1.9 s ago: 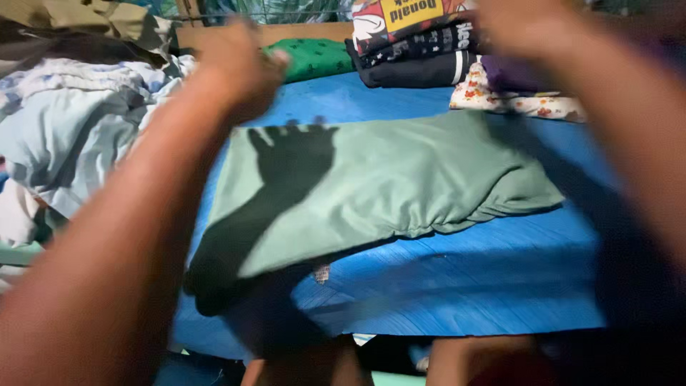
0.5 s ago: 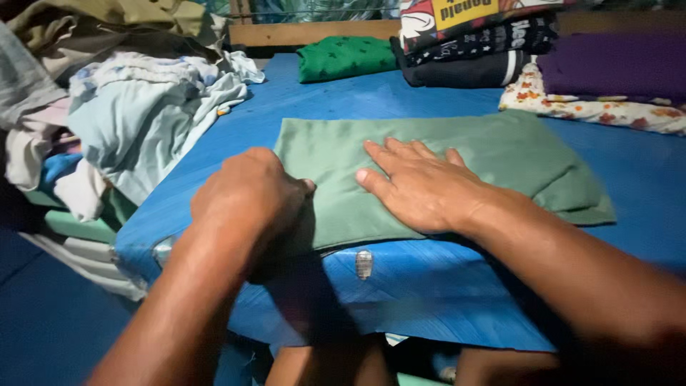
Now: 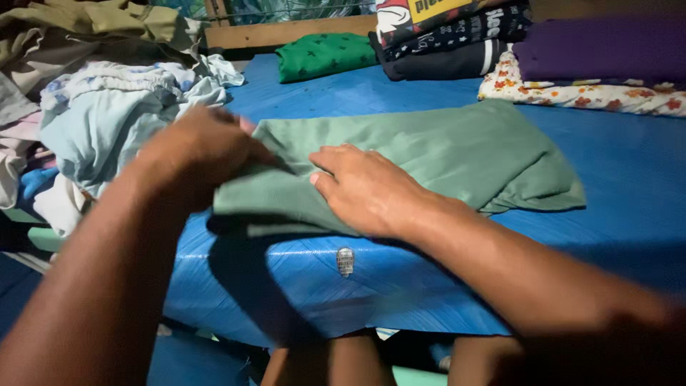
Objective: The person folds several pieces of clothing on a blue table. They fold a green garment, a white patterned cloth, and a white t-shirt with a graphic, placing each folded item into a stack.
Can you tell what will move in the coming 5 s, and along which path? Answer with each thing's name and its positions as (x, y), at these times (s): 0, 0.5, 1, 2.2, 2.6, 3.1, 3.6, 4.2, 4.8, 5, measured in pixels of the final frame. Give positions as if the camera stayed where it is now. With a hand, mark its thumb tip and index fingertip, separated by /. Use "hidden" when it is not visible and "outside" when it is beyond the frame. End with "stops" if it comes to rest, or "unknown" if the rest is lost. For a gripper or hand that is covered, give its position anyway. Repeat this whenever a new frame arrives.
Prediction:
sage green garment: (413, 166) (450, 176) (444, 176) (480, 166) (513, 141) (516, 149) (634, 49) outside (633, 17) outside
left hand: (274, 139)/(260, 145) (437, 90)/(416, 74) (459, 177)/(393, 131) (419, 121)/(408, 129) (441, 69)/(417, 72) (431, 128)/(406, 120) (469, 9)/(483, 17) outside (516, 63)/(509, 37) (437, 72)/(422, 58)
right hand: (319, 176)/(317, 156) (433, 109)/(410, 126) (437, 111)/(428, 95) (497, 148)/(511, 144) (532, 40)/(550, 33) (562, 164)/(620, 185) outside/(673, 57) outside outside (552, 26)/(562, 9)

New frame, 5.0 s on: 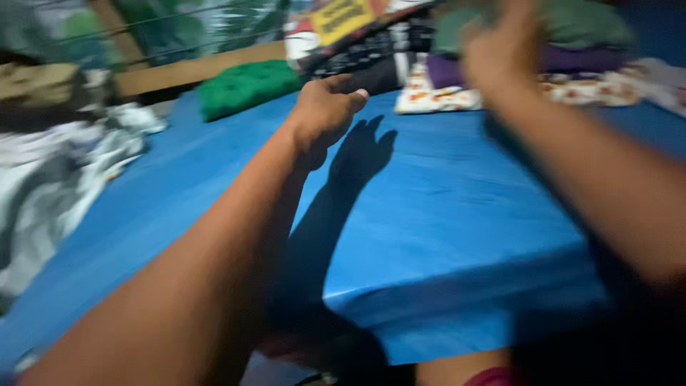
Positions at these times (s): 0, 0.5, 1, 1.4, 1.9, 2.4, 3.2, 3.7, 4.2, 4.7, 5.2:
white shorts with blue print: (43, 142) (43, 142) (27, 141) (30, 139) (61, 137) (212, 164) (391, 193) (415, 268) (412, 267) (367, 302) (408, 235)
left hand: (365, 93)/(352, 78) (34, 149)/(14, 135) outside outside outside (86, 202)/(75, 191) (318, 267)/(276, 241) (341, 334)/(320, 328) (376, 367)/(397, 350) (287, 249)/(359, 299) (363, 302)/(335, 334)
right hand: (471, 34)/(478, 17) (67, 153)/(66, 139) outside (39, 164)/(34, 141) (29, 185)/(37, 170) (187, 169)/(192, 154) (490, 240)/(497, 226) (512, 190)/(471, 215) (500, 246)/(435, 268) (414, 334)/(403, 331) (534, 175)/(451, 192)

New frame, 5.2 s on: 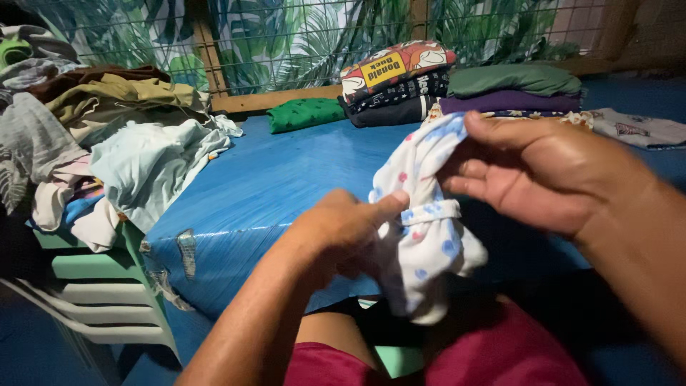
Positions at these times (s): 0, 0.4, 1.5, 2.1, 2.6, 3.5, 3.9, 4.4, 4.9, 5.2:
white shorts with blue print: (420, 220) (397, 184) (428, 202) (390, 178) (400, 194) (391, 199) (402, 190) (397, 200) (409, 247) (367, 196)
left hand: (399, 198)/(378, 235) (362, 150)/(384, 157) (380, 165)/(372, 209) (322, 144)/(344, 147) (330, 141)/(368, 148) (338, 141)/(363, 135) (323, 146)/(347, 138) (304, 136)/(326, 142) (379, 91)/(394, 124) (293, 36)/(305, 72)
right hand: (471, 118)/(442, 132) (463, 153)/(465, 147) (475, 122)/(456, 131) (459, 159)/(451, 169) (468, 117)/(436, 126) (451, 129)/(442, 137) (485, 105)/(475, 119) (497, 129)/(483, 128) (423, 113)/(391, 140) (457, 111)/(441, 152)

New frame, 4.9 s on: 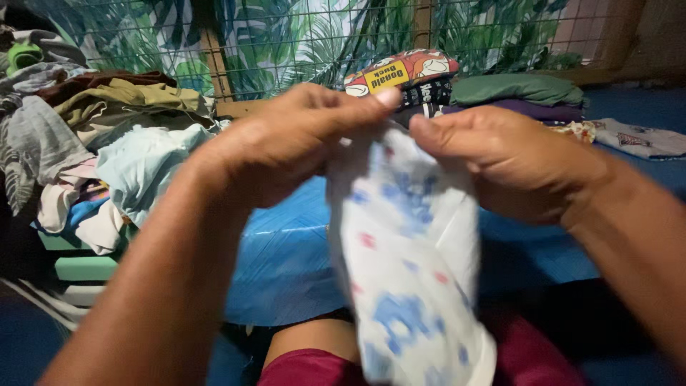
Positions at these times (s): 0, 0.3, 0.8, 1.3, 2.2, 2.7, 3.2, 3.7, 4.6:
white shorts with blue print: (407, 257) (367, 206) (399, 207) (387, 202) (376, 176) (390, 199) (381, 191) (373, 193) (386, 206)
left hand: (380, 106)/(394, 138) (300, 53)/(310, 86) (293, 102)/(293, 118) (301, 126)/(300, 127) (333, 187)/(318, 173) (353, 170)/(339, 173) (349, 181)/(325, 168) (350, 186)/(321, 175) (365, 180)/(357, 173)
right hand: (422, 127)/(391, 152) (455, 126)/(439, 165) (496, 117)/(500, 138) (499, 99)/(493, 112) (404, 171)/(412, 160) (388, 134)/(396, 145) (412, 167)/(425, 157) (402, 189)/(409, 177) (382, 180)/(383, 172)

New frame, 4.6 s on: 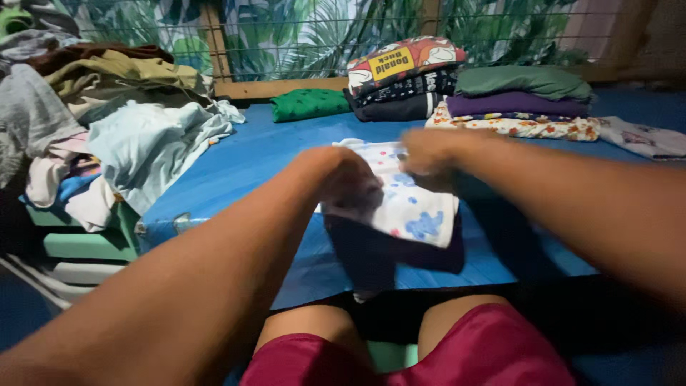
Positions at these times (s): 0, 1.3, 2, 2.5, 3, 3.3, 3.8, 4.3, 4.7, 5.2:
white shorts with blue print: (394, 193) (395, 142) (394, 161) (403, 166) (389, 169) (386, 173) (406, 185) (395, 185) stops
left hand: (374, 165)/(365, 158) (324, 124)/(325, 138) (322, 155)/(326, 151) (376, 160)/(361, 148) (385, 176)/(353, 160) (384, 178)/(352, 165) (377, 187)/(352, 184) (335, 182)/(325, 169) (341, 185)/(322, 172) (339, 186)/(323, 170)
right hand: (391, 166)/(392, 158) (469, 130)/(458, 129) (458, 154)/(454, 144) (366, 102)/(371, 110) (395, 162)/(415, 159) (389, 165)/(389, 157) (440, 161)/(451, 158) (429, 156)/(431, 141) (428, 165)/(429, 156) (430, 166)/(438, 156)

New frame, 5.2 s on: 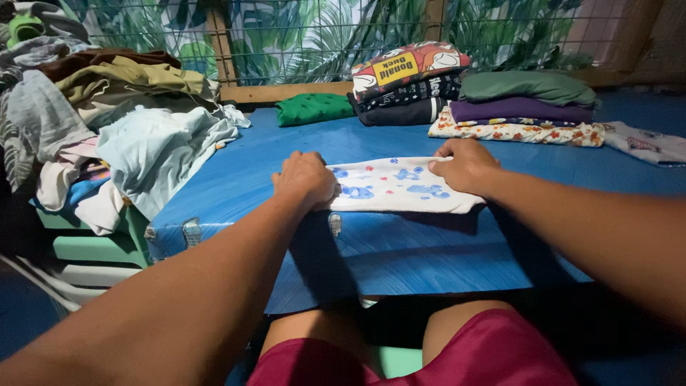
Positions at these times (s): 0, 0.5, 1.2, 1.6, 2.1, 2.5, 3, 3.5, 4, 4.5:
white shorts with blue print: (393, 184) (390, 128) (403, 171) (405, 175) (416, 173) (427, 170) (410, 162) (418, 172) (439, 165) (584, 158)
left hand: (339, 188)/(323, 171) (329, 91)/(316, 88) (382, 152)/(365, 134) (386, 176)/(369, 170) (376, 163)/(351, 153) (357, 175)/(336, 164) (406, 118)/(387, 127) (383, 162)/(372, 168) (393, 153)/(390, 160) (533, 137)/(536, 145)
right hand: (430, 168)/(439, 159) (449, 89)/(455, 75) (380, 95)/(387, 120) (415, 164)/(426, 155) (451, 150)/(464, 134) (372, 175)/(376, 166) (421, 114)/(414, 132) (449, 183)/(469, 169) (459, 170)/(507, 162) (620, 152)/(625, 132)

